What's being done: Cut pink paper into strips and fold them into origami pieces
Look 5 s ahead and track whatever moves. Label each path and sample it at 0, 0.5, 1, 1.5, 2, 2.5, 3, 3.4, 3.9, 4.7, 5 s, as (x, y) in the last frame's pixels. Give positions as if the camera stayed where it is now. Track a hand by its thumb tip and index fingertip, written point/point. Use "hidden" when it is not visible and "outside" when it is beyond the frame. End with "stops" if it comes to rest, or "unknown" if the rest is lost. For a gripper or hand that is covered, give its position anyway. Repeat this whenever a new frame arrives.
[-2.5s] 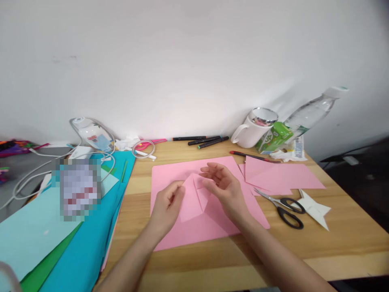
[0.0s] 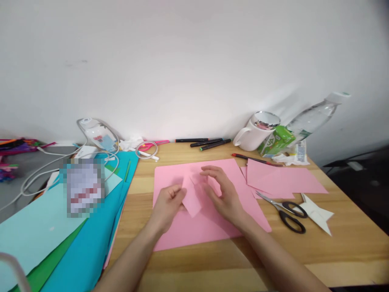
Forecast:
folded pink origami paper: (194, 195) (190, 179) (192, 180) (190, 177) (190, 178) (192, 178) (191, 177) (191, 176) (191, 177) stops
left hand: (191, 189)/(187, 199) (189, 186)/(191, 182) (197, 193)/(199, 186) (192, 188)/(193, 187) (192, 188)/(193, 188) (193, 190)/(197, 193) (194, 190)/(198, 187) (194, 190)/(198, 186) (194, 191)/(197, 189) (195, 191)/(199, 191) (196, 194)/(196, 190)
right hand: (205, 187)/(200, 177) (196, 195)/(195, 194) (199, 189)/(203, 191) (199, 191)/(204, 178) (199, 190)/(203, 182) (201, 188)/(202, 183) (201, 188)/(201, 182) (202, 187)/(202, 179) (203, 187)/(203, 178) (199, 189)/(200, 182) (199, 195)/(199, 185)

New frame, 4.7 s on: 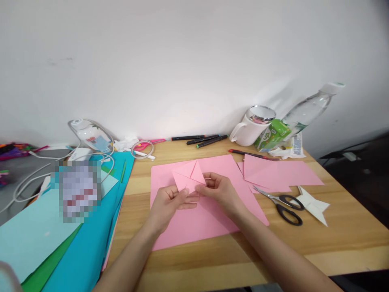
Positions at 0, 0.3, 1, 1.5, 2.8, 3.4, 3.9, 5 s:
left hand: (191, 190)/(196, 189) (193, 192)/(193, 188) (193, 193)/(193, 191) (189, 186)/(186, 198) (194, 193)/(199, 194) (196, 195)/(198, 197) (197, 198)/(196, 195) (192, 197)/(194, 203)
right hand: (195, 188)/(196, 180) (195, 193)/(195, 183) (201, 188)/(200, 176) (196, 195)/(193, 183) (194, 198)/(193, 181) (196, 197)/(194, 181) (197, 193)/(198, 176) (200, 183)/(203, 182)

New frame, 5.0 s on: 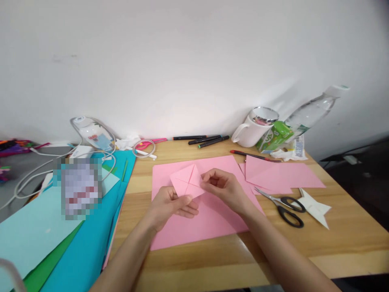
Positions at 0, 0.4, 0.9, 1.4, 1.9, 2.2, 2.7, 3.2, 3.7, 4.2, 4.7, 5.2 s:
folded pink origami paper: (188, 182) (191, 187) (195, 194) (196, 197) (198, 206) (196, 206) (196, 203) (194, 207) (198, 201) stops
left hand: (194, 196)/(195, 202) (192, 192)/(195, 196) (191, 188)/(192, 200) (192, 187)/(192, 201) (194, 192)/(187, 208) (194, 191)/(190, 203) (190, 187)/(192, 196) (189, 187)/(186, 197) (191, 189)/(195, 192) (189, 187)/(190, 187) (189, 195)/(193, 192) (190, 199)/(195, 196)
right hand: (202, 183)/(205, 182) (201, 186)/(199, 181) (200, 183)/(199, 177) (200, 185)/(198, 181) (197, 189)/(201, 191) (198, 192)/(197, 190) (202, 190)/(200, 194) (198, 197)/(193, 190) (201, 188)/(196, 187) (200, 192)/(194, 189) (201, 189)/(193, 191) (205, 197)/(194, 194)

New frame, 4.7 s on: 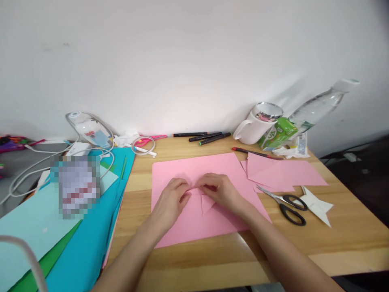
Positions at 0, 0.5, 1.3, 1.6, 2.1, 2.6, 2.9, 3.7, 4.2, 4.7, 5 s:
left hand: (190, 194)/(195, 190) (191, 197)/(196, 194) (188, 196)/(196, 194) (188, 194)/(195, 194) (187, 196)/(195, 195) (184, 196)/(190, 194) (184, 200)/(190, 196) (191, 207)/(200, 199) (191, 209)/(204, 196) (195, 211)/(204, 198) (196, 213)/(205, 199)
right hand: (202, 187)/(194, 189) (206, 195)/(196, 192) (206, 196)/(196, 194) (206, 195)/(196, 193) (207, 196)/(198, 195) (206, 197)/(199, 197) (206, 197)/(198, 196) (208, 194)/(199, 191) stops

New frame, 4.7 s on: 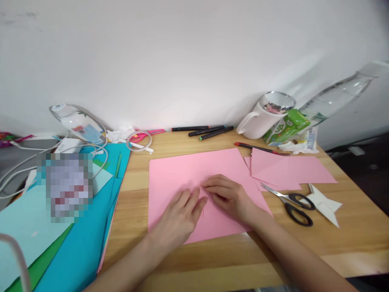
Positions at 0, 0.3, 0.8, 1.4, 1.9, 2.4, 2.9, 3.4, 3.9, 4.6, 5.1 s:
folded pink origami paper: (202, 199) (203, 198) (200, 197) (199, 195) (199, 195) (199, 197) (208, 204) (200, 210) (197, 207) (197, 206) (197, 203)
left hand: (194, 211)/(204, 198) (195, 214)/(205, 199) (197, 219)/(205, 199) (196, 216)/(204, 197) (196, 215)/(204, 197) (197, 213)/(203, 196) (193, 213)/(204, 197) (186, 218)/(192, 208) (185, 222)/(193, 210) (179, 228)/(195, 208) (191, 233)/(197, 209)
right hand: (211, 192)/(202, 190) (210, 193)/(201, 191) (209, 197)/(199, 193) (209, 196)/(200, 193) (209, 196)/(201, 193) (209, 199)/(198, 189) (221, 194)/(210, 183) (219, 232)/(206, 222) (209, 222)/(199, 219) (204, 202)/(201, 203) (204, 200)/(200, 196)

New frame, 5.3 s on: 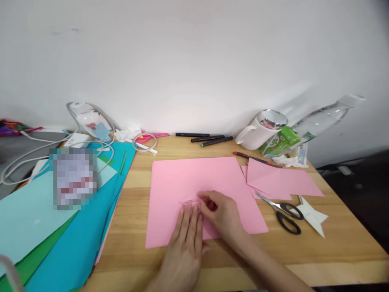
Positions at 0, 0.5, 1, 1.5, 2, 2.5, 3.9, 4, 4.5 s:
folded pink origami paper: (193, 203) (194, 204) (194, 203) (195, 203) (194, 201) (195, 202) (199, 200) (199, 200) (197, 196)
left hand: (202, 238)/(202, 215) (202, 241)/(202, 212) (201, 247)/(202, 212) (199, 246)/(202, 212) (200, 236)/(200, 210) (199, 236)/(203, 212) (204, 242)/(200, 208) (205, 240)/(200, 207) (209, 239)/(199, 206)
right hand: (202, 202)/(198, 198) (204, 202)/(198, 197) (203, 200)/(199, 198) (204, 199)/(199, 197) (205, 199)/(199, 197) (205, 199)/(199, 197) (206, 198)/(202, 196) (206, 197)/(202, 197) (208, 228)/(199, 205)

